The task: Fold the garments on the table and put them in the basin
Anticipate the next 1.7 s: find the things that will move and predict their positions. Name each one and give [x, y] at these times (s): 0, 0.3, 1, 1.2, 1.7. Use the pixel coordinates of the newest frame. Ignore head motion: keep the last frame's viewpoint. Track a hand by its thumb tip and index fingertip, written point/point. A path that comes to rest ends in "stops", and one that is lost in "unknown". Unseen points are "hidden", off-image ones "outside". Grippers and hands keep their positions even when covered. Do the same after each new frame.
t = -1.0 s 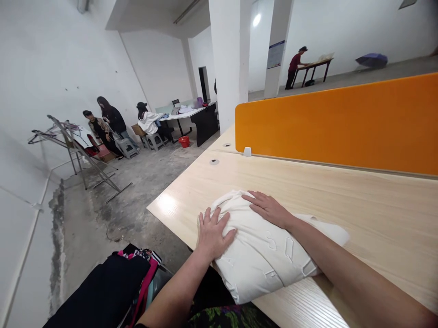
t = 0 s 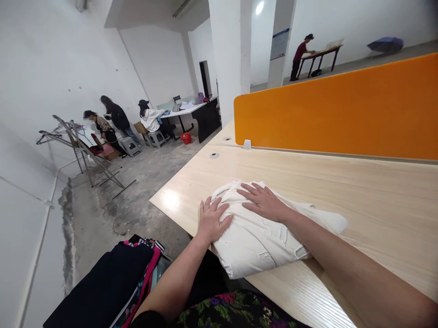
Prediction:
left hand: [230, 217]/[229, 206] [229, 216]/[228, 205] [229, 215]/[228, 205] [228, 215]/[228, 205] [224, 210]/[220, 197]

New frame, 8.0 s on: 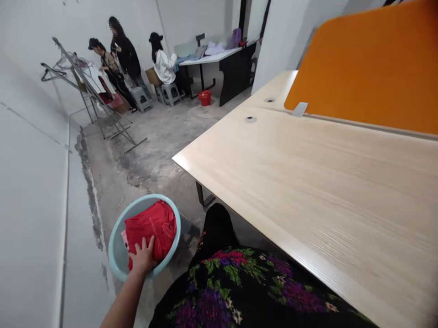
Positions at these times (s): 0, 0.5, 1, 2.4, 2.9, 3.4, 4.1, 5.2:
pink sweater with black dashes: [125, 239] [122, 241] [158, 201] hidden hidden hidden [437, 227] hidden
red garment with white stitching: [151, 232] [150, 225] [89, 167] hidden hidden hidden hidden hidden
left hand: [155, 260]/[152, 238] [145, 248]/[151, 236] [125, 195]/[120, 183] unknown

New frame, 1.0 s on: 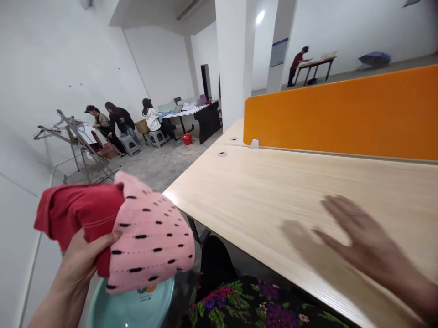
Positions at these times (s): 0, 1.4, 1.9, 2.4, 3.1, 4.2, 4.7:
pink sweater with black dashes: [149, 239] hidden hidden hidden [353, 221] [434, 215] [340, 198]

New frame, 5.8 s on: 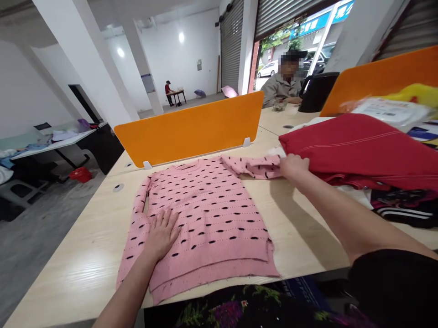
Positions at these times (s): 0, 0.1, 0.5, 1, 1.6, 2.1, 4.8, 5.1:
left hand: [180, 228]/[177, 214] [181, 224]/[178, 213] [179, 202]/[174, 192] [178, 201]/[173, 192] [195, 216]/[192, 202] [201, 212]/[198, 199] [161, 175]/[160, 173] [159, 184]/[157, 179]
right hand: [276, 160]/[276, 160] [272, 163]/[271, 162] [216, 193]/[214, 183] [218, 191]/[216, 181] [265, 172]/[261, 178] [265, 160]/[263, 161] [213, 173]/[212, 168] [214, 172]/[214, 166]

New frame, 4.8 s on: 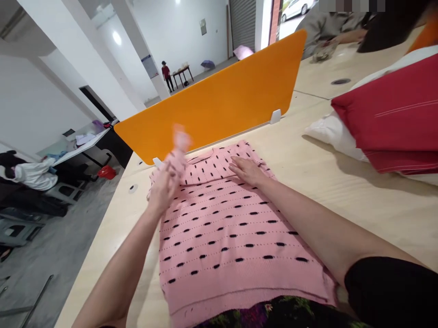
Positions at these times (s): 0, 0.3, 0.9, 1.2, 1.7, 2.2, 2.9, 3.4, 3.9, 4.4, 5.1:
pink sweater with black dashes: [226, 228] [223, 224] [223, 224] [221, 223] [223, 225] [225, 222] [218, 235] [225, 263] [219, 250] [209, 196] [216, 219]
left hand: [167, 178]/[166, 175] [169, 185]/[167, 179] [172, 183]/[169, 176] [181, 187]/[176, 178] [179, 176]/[172, 170] [190, 181]/[183, 174] unknown
right hand: [230, 166]/[228, 158] [231, 165]/[231, 156] [246, 158]/[245, 146] [228, 173]/[226, 166] [239, 160]/[239, 151] [231, 166]/[235, 157] [343, 279]/[314, 244] [373, 317]/[348, 308] [334, 241]/[321, 241] [241, 157]/[241, 160] [248, 170]/[246, 169]

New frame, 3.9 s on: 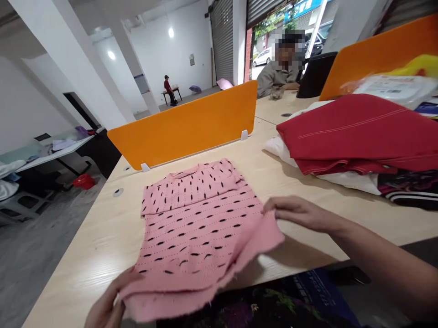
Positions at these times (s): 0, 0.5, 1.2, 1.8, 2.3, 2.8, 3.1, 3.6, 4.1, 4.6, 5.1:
pink sweater with black dashes: [198, 232] [193, 199] [198, 217] [195, 218] [200, 215] [196, 215] [201, 210] [206, 208] [179, 233] [185, 247] [183, 246]
right hand: [269, 211]/[266, 217] [220, 165]/[220, 168] [224, 174]/[223, 173] [218, 191]/[215, 183] [200, 211]/[197, 198] [224, 189]/[221, 180] [232, 181]/[240, 171] [231, 181]/[232, 180] [153, 212]/[157, 214] [186, 211]/[184, 202] [175, 199]/[177, 200]

